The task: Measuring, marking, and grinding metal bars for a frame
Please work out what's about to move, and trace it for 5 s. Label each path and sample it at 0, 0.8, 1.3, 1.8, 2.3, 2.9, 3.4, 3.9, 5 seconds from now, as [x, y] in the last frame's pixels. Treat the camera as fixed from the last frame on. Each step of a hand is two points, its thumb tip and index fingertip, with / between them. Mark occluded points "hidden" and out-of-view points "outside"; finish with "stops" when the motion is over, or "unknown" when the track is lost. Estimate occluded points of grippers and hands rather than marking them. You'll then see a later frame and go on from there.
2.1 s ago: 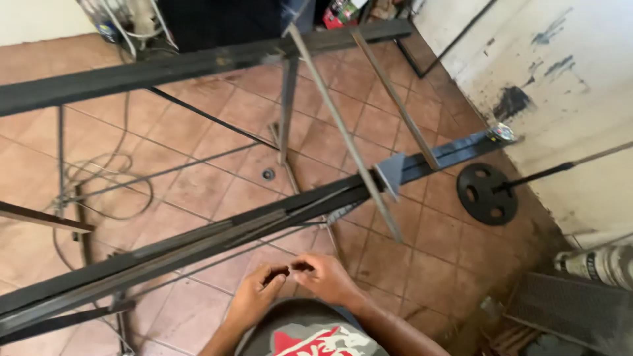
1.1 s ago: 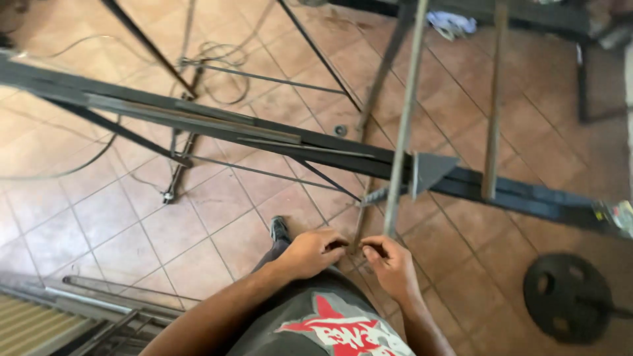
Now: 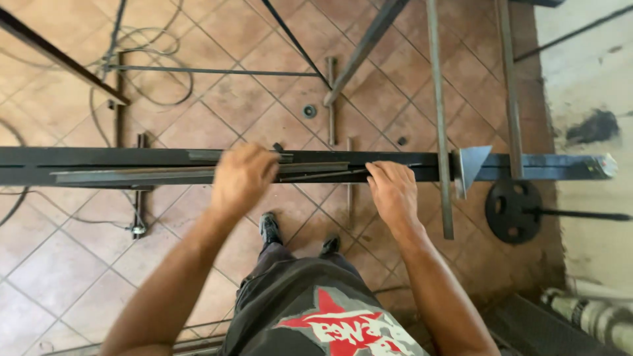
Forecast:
short dark angle-iron piece: [240, 156] [281, 155] [314, 211] [338, 221] [335, 215] [346, 212] [347, 207] stops
thin pointed metal scribe rod: [326, 174] [383, 134] [442, 154] [477, 209] [580, 230] [495, 231] [478, 235] [438, 196] [453, 191]
left hand: [276, 165]/[278, 161] [286, 153]/[281, 155] [323, 208]/[315, 201] [353, 207]/[348, 205] [343, 204]/[340, 201] [352, 200]/[349, 195] [351, 198]/[351, 194] [350, 194]/[351, 190] [349, 193]/[347, 191]
right hand: [369, 176]/[368, 164] [388, 177]/[386, 166] [421, 160]/[403, 166] [451, 179]/[429, 181] outside/[632, 303] [488, 207]/[445, 208] [452, 205]/[428, 211] [400, 171]/[389, 187] [400, 169]/[389, 179]

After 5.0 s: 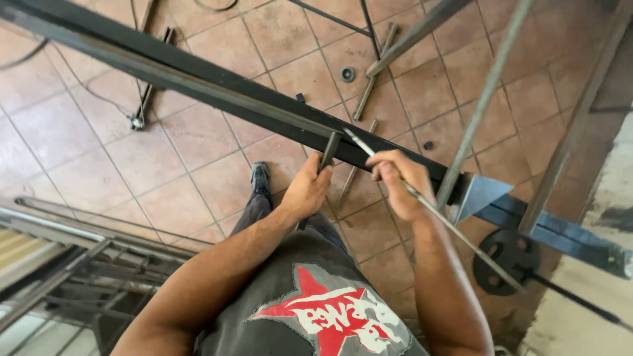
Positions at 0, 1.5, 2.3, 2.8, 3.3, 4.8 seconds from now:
short dark angle-iron piece: [319, 178] [364, 170] [359, 203] [341, 186] [337, 176] [337, 180]
thin pointed metal scribe rod: [433, 211] [387, 271] [336, 246] [323, 224] [314, 207] [315, 210]
long grey angle-iron bar: [188, 84] [188, 84] [207, 77] [247, 95] [255, 80] [281, 93]
left hand: [330, 167]/[329, 164] [369, 165]/[377, 164] [261, 97]/[260, 98] [337, 134]/[347, 125] [338, 131]/[349, 128] [375, 162]/[373, 156]
right hand: [384, 161]/[370, 167] [358, 199]/[364, 188] [353, 216]/[360, 219] [338, 199]/[343, 202] [332, 186]/[334, 192] [332, 191]/[336, 196]

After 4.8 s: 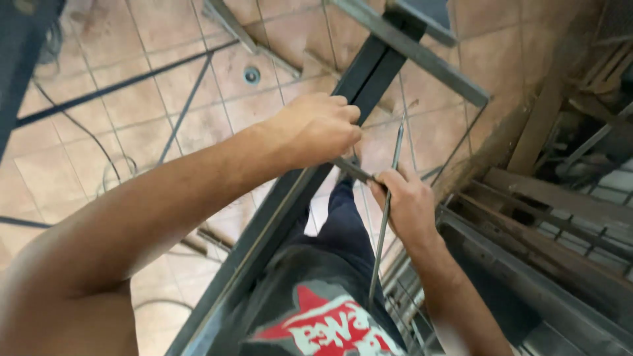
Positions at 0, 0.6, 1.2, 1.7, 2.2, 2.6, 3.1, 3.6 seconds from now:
short dark angle-iron piece: [360, 175] [359, 176] [357, 175] [359, 181] [359, 181] [372, 190] [359, 179] [364, 180]
thin pointed metal scribe rod: [386, 210] [385, 215] [383, 216] [379, 222] [382, 220] [416, 296] [403, 266] [429, 262]
long grey angle-iron bar: [259, 247] [269, 231] [262, 240] [236, 273] [240, 272] [244, 268] stops
left hand: [349, 141]/[341, 143] [322, 160]/[320, 149] [322, 150]/[321, 149] [342, 152]/[340, 155] [331, 147]/[332, 152] stops
right hand: [370, 183]/[377, 181] [373, 183]/[376, 183] [370, 182]/[377, 185] [365, 186]/[376, 189] [366, 187]/[377, 187] [375, 258]/[365, 247] [340, 224]/[346, 229] [353, 206]/[369, 230]

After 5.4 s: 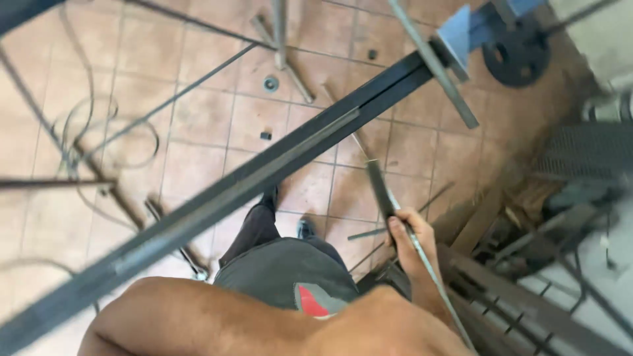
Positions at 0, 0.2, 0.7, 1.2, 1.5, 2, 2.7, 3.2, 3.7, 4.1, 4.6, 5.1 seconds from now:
short dark angle-iron piece: [382, 198] [351, 219] [261, 325] [162, 298] [171, 287] [170, 283] [165, 280] [170, 276] [167, 278] [166, 279] [154, 288] [161, 284]
thin pointed metal scribe rod: [425, 262] [415, 272] [288, 340] [149, 314] [157, 265] [176, 254] [181, 253] [177, 253] [177, 253] [167, 261] [185, 306] [163, 317]
long grey angle-iron bar: [237, 188] [237, 188] [237, 188] [237, 188] [233, 193] [255, 179] [261, 172] [262, 171] [264, 171] [258, 175] stops
left hand: [407, 255]/[409, 218] [407, 289]/[404, 254] outside/[232, 335] [170, 317]/[173, 311] [178, 301]/[181, 293] [178, 297]/[178, 284] [173, 293]/[160, 272] [179, 287]/[163, 268] [175, 288]/[160, 269] [173, 289]/[159, 271] [160, 298]/[147, 278] [167, 291]/[154, 273]
right hand: [392, 218]/[391, 222] [366, 233]/[365, 238] [231, 348]/[238, 334] [99, 309]/[103, 273] [110, 267]/[107, 248] [151, 247]/[141, 250] [156, 243]/[146, 246] [153, 243]/[144, 247] [154, 242]/[144, 246] [139, 257]/[136, 253] [148, 317]/[188, 294] [112, 321]/[160, 295]

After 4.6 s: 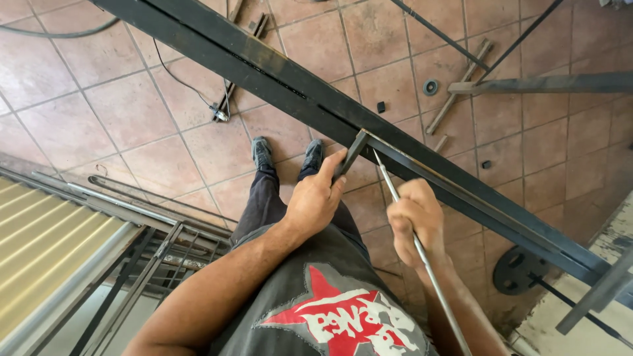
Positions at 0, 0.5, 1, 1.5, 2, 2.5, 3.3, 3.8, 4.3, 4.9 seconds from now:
short dark angle-iron piece: [342, 168] [342, 169] [342, 168] [345, 167] [328, 180] [375, 210] [549, 338] [574, 313] [525, 302] [384, 228]
thin pointed metal scribe rod: [420, 252] [414, 246] [431, 265] [421, 248] [472, 291] [504, 274] [595, 336] outside outside [505, 261]
long rusty angle-iron bar: hidden hidden hidden hidden hidden hidden outside outside outside [504, 217]
left hand: [341, 181]/[344, 153] [343, 181]/[345, 154] [346, 181]/[347, 153] [346, 181]/[348, 152] [329, 188]/[331, 163] [368, 230]/[373, 214] [541, 344]/[541, 343] [570, 325]/[567, 319] [517, 316]/[518, 308] [393, 240]/[376, 234]
right hand: [398, 227]/[393, 226] [384, 200]/[385, 205] [386, 202]/[388, 219] [387, 190]/[390, 205] [412, 229]/[403, 235] [453, 263]/[427, 274] [586, 348]/[593, 338] outside outside [486, 272]/[468, 281]

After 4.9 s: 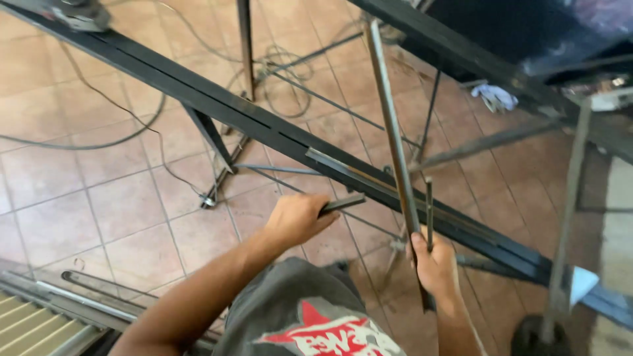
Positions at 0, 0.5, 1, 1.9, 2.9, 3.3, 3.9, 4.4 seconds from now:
short dark angle-iron piece: [328, 208] [390, 180] [514, 149] [354, 149] [217, 140] [224, 134] [223, 126] [223, 128]
thin pointed metal scribe rod: [429, 222] [480, 263] [535, 295] [472, 240] [401, 157] [291, 126] [265, 116] [267, 106]
long grey angle-iron bar: [405, 198] [401, 199] [516, 164] [494, 202] stops
long rusty angle-iron bar: [398, 163] [476, 188] [534, 200] [424, 155] [329, 160] [329, 160] [314, 143] [294, 116]
left hand: [337, 218]/[324, 215] [408, 196]/[407, 198] [514, 154]/[505, 157] [365, 143]/[363, 153] [222, 145]/[220, 150] [227, 140]/[226, 146] [220, 130]/[223, 136] [222, 132]/[224, 138]
right hand: [417, 235]/[411, 253] [475, 267]/[466, 282] [531, 288]/[519, 292] [478, 238]/[468, 234] [385, 148]/[379, 157] [268, 102]/[265, 102] [251, 105]/[247, 100] [247, 92]/[249, 90]

